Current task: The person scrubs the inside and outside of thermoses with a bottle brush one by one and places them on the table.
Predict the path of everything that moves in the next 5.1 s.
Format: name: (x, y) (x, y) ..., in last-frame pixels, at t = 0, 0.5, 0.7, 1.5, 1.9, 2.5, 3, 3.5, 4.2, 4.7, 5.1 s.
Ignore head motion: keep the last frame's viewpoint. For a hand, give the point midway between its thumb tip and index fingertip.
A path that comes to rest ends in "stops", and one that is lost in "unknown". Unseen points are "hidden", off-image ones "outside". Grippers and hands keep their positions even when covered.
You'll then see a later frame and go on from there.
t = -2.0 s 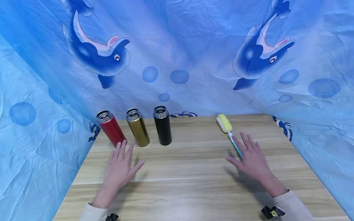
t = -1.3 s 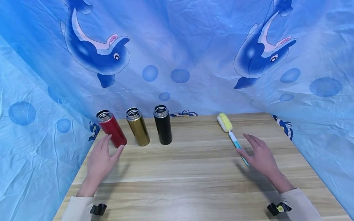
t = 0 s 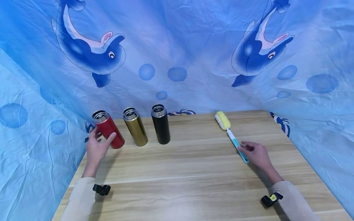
red thermos: (109, 130) (109, 130) (109, 130) (109, 129) (109, 129) (109, 130) (107, 133) (105, 139) (116, 145) (127, 147) (135, 148)
yellow sponge bottle brush with teal handle: (231, 135) (231, 135) (230, 135) (230, 135) (229, 135) (232, 132) (235, 130) (237, 128) (237, 128) (237, 128) (235, 125)
left hand: (100, 130) (101, 130) (101, 129) (101, 129) (101, 129) (101, 129) (99, 132) (98, 139) (110, 144) (122, 147) (129, 148)
right hand: (238, 145) (237, 148) (237, 148) (237, 147) (238, 146) (245, 142) (252, 137) (256, 132) (259, 123) (257, 119) (256, 115)

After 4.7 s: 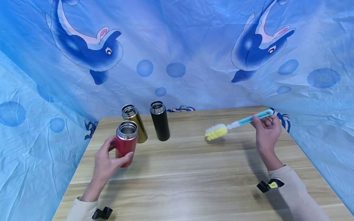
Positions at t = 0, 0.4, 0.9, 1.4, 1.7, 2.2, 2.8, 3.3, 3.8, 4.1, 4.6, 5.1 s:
red thermos: (126, 144) (134, 146) (142, 146) (149, 146) (152, 147) (156, 146) (160, 146) (160, 147) (160, 148) (160, 148) stops
yellow sponge bottle brush with teal handle: (237, 124) (234, 122) (233, 119) (230, 118) (228, 115) (227, 109) (222, 105) (215, 107) (212, 109) (211, 109) (208, 112) (205, 114)
left hand: (120, 145) (128, 146) (137, 148) (144, 148) (146, 148) (152, 148) (156, 148) (157, 148) stops
right hand: (257, 115) (256, 111) (252, 106) (248, 104) (247, 100) (252, 91) (249, 86) (241, 86) (237, 88) (233, 89) (231, 90) (226, 94)

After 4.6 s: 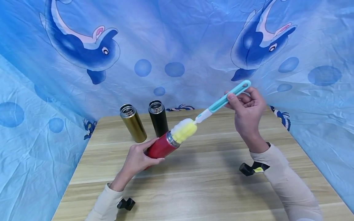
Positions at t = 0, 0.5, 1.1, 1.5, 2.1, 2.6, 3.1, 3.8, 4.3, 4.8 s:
red thermos: (161, 148) (162, 147) (162, 148) (161, 147) (162, 147) (163, 146) (164, 146) (167, 145) stops
yellow sponge bottle brush with teal handle: (207, 113) (204, 115) (198, 120) (197, 121) (193, 125) (191, 126) (189, 126) (181, 136) (177, 137) (176, 136)
right hand: (230, 91) (226, 95) (218, 101) (216, 104) (213, 108) (211, 110) (208, 110) (198, 121) (191, 124) (189, 124)

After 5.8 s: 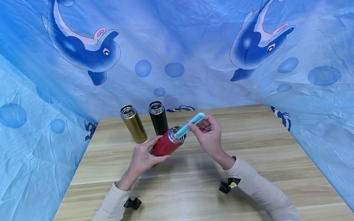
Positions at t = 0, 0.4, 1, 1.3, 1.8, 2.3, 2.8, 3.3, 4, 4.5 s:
red thermos: (168, 145) (167, 145) (166, 145) (167, 145) (166, 145) (166, 145) (165, 146) (164, 145) (161, 145) (159, 145)
yellow sponge bottle brush with teal handle: (176, 136) (175, 137) (175, 136) (177, 135) (180, 133) (183, 131) (186, 129) (187, 127) (191, 123) (194, 122)
right hand: (189, 124) (188, 125) (188, 124) (191, 121) (194, 117) (200, 114) (203, 111) (206, 108) (211, 105) (216, 104)

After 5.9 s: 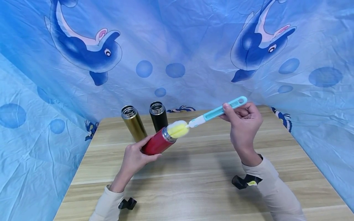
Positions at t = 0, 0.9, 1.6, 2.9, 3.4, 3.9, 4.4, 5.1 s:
yellow sponge bottle brush with teal handle: (201, 120) (206, 119) (208, 120) (208, 124) (207, 122) (207, 118) (209, 115) (212, 116)
right hand: (227, 106) (231, 107) (234, 106) (233, 110) (233, 108) (233, 106) (235, 106) (238, 107)

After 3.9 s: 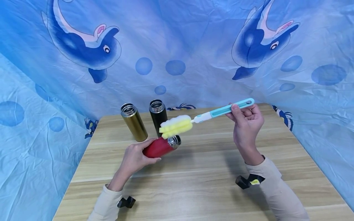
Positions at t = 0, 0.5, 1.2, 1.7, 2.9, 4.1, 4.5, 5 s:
red thermos: (160, 148) (161, 147) (161, 147) (159, 146) (158, 147) (161, 154) (164, 156) (165, 158)
yellow sponge bottle brush with teal handle: (207, 117) (209, 114) (213, 115) (215, 118) (218, 125) (223, 123) (223, 122) (221, 121)
left hand: (155, 150) (155, 151) (155, 151) (154, 149) (153, 148) (159, 151) (161, 153) (162, 154)
right hand: (234, 105) (236, 105) (239, 105) (242, 108) (245, 111) (251, 110) stops

